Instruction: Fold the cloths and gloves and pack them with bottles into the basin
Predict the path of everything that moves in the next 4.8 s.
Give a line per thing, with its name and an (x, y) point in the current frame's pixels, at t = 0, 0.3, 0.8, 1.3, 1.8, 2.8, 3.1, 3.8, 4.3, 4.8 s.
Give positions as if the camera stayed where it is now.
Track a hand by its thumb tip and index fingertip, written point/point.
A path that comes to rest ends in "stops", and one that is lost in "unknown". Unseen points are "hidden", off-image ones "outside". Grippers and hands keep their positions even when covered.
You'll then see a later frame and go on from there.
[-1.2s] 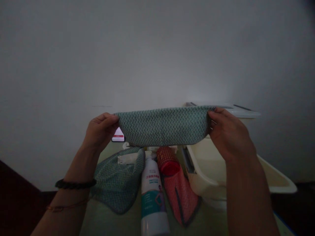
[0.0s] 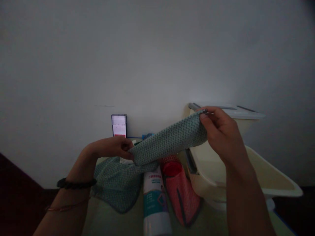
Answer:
green patterned cleaning cloth: (170, 141) (164, 146) (162, 146) (160, 142) (151, 155) (137, 133) (144, 133) (167, 173) (161, 173) (149, 158)
left hand: (134, 158)/(130, 158) (137, 157)/(138, 151) (155, 149)/(157, 156) (152, 152)/(156, 146) (150, 130)/(149, 120) (120, 101)/(108, 96) (109, 103)/(110, 102) (158, 156)/(159, 147) (158, 155)/(157, 148) (146, 138)/(146, 133)
right hand: (200, 115)/(196, 113) (189, 118)/(185, 120) (175, 120)/(177, 121) (182, 116)/(178, 120) (168, 133)/(170, 125) (152, 165)/(151, 149) (163, 138)/(162, 134) (161, 155)/(157, 154) (159, 155)/(153, 151) (171, 149)/(173, 140)

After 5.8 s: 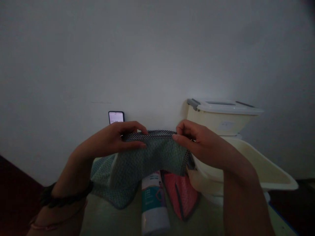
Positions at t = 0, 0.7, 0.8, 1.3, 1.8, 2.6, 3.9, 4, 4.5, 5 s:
green patterned cleaning cloth: (150, 156) (149, 162) (149, 162) (146, 160) (147, 163) (148, 157) (151, 152) (151, 151) (149, 140) (153, 141)
left hand: (144, 146)/(146, 139) (143, 145)/(135, 153) (142, 144)/(135, 152) (143, 143)/(137, 150) (142, 145)/(137, 151) (138, 148)/(136, 150) (146, 139)/(141, 127) (145, 136)/(139, 131) (138, 118)/(133, 115) (125, 103)/(123, 99)
right hand: (173, 137)/(178, 141) (170, 138)/(175, 142) (169, 139)/(176, 143) (168, 148)/(172, 145) (170, 142)/(181, 150) (184, 129)/(184, 134) (161, 133)/(163, 132) (162, 132)/(163, 131) (164, 125)/(168, 130) (160, 124)/(160, 114)

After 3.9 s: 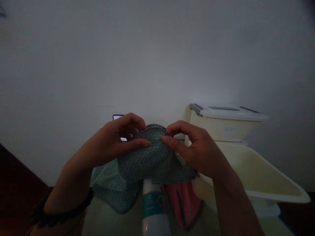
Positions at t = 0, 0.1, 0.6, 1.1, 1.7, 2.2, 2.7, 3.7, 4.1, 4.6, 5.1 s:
green patterned cleaning cloth: (154, 157) (153, 156) (152, 145) (155, 146) (167, 158) (150, 144) (149, 141) (156, 161) (164, 152) (161, 155) (155, 155)
left hand: (149, 144)/(144, 132) (147, 141)/(142, 136) (142, 123)/(137, 120) (129, 109)/(128, 104) (149, 144)/(157, 139) (142, 121)/(143, 121) (137, 119)/(135, 113) (158, 141)/(159, 140) (157, 152)/(158, 142) (152, 141)/(149, 135) (147, 140)/(143, 135)
right hand: (163, 138)/(165, 138) (164, 138)/(166, 136) (166, 131)/(170, 136) (162, 130)/(163, 119) (178, 118)/(178, 116) (171, 121)/(173, 114) (168, 129)/(169, 119) (162, 150)/(162, 138) (173, 137)/(175, 134) (176, 141)/(176, 135) (172, 145)/(176, 147)

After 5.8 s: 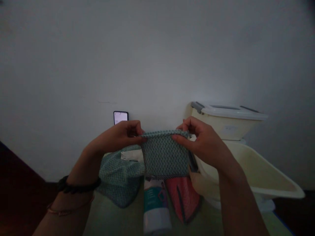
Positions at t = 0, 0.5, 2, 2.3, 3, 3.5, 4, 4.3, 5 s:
green patterned cleaning cloth: (165, 154) (155, 166) (154, 154) (154, 153) (159, 149) (157, 144) (162, 130) (167, 129) (163, 126)
left hand: (146, 141)/(140, 139) (150, 156)/(153, 151) (154, 140)/(156, 137) (154, 140)/(156, 138) (154, 145)/(155, 138) (157, 139)/(158, 127) (155, 120)/(148, 110) (156, 125)/(158, 117) (152, 135)/(152, 115)
right hand: (174, 137)/(183, 136) (156, 145)/(160, 134) (161, 141)/(161, 140) (161, 143)/(162, 139) (168, 133)/(169, 132) (169, 129)/(171, 129) (167, 129)/(166, 120) (177, 119)/(185, 101) (170, 138)/(171, 115)

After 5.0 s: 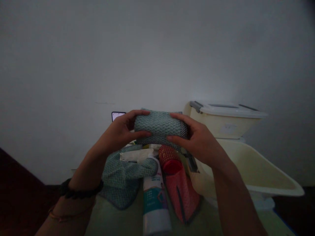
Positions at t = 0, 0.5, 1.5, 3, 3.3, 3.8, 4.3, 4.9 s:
green patterned cleaning cloth: (161, 127) (159, 130) (152, 148) (165, 149) (164, 150) (158, 154) (154, 138) (154, 146)
left hand: (151, 135)/(150, 115) (148, 134)/(147, 127) (154, 152)/(156, 147) (145, 158)/(153, 147) (152, 142)/(153, 137) (155, 146)/(153, 135) (150, 122)/(147, 125) (154, 130)/(150, 131)
right hand: (168, 138)/(169, 115) (169, 136)/(167, 127) (161, 137)/(164, 124) (161, 137)/(163, 130) (156, 143)/(158, 137) (157, 155)/(157, 155) (162, 160)/(163, 164) (162, 155)/(157, 153)

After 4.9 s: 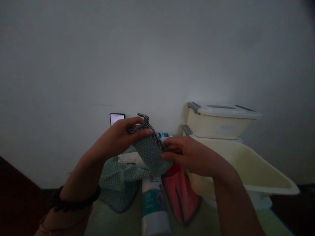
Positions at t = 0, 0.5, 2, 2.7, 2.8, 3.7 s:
green patterned cleaning cloth: (152, 148) (182, 157) (199, 174) (199, 175) (199, 174) (206, 168)
left hand: (152, 131)/(148, 132) (178, 140)/(171, 139) (195, 176)/(194, 144) (199, 175)/(194, 143) (198, 174)/(194, 141) (139, 176)/(144, 163)
right hand: (160, 157)/(155, 155) (177, 153)/(179, 152) (200, 174)/(215, 186) (203, 184)/(186, 161) unknown

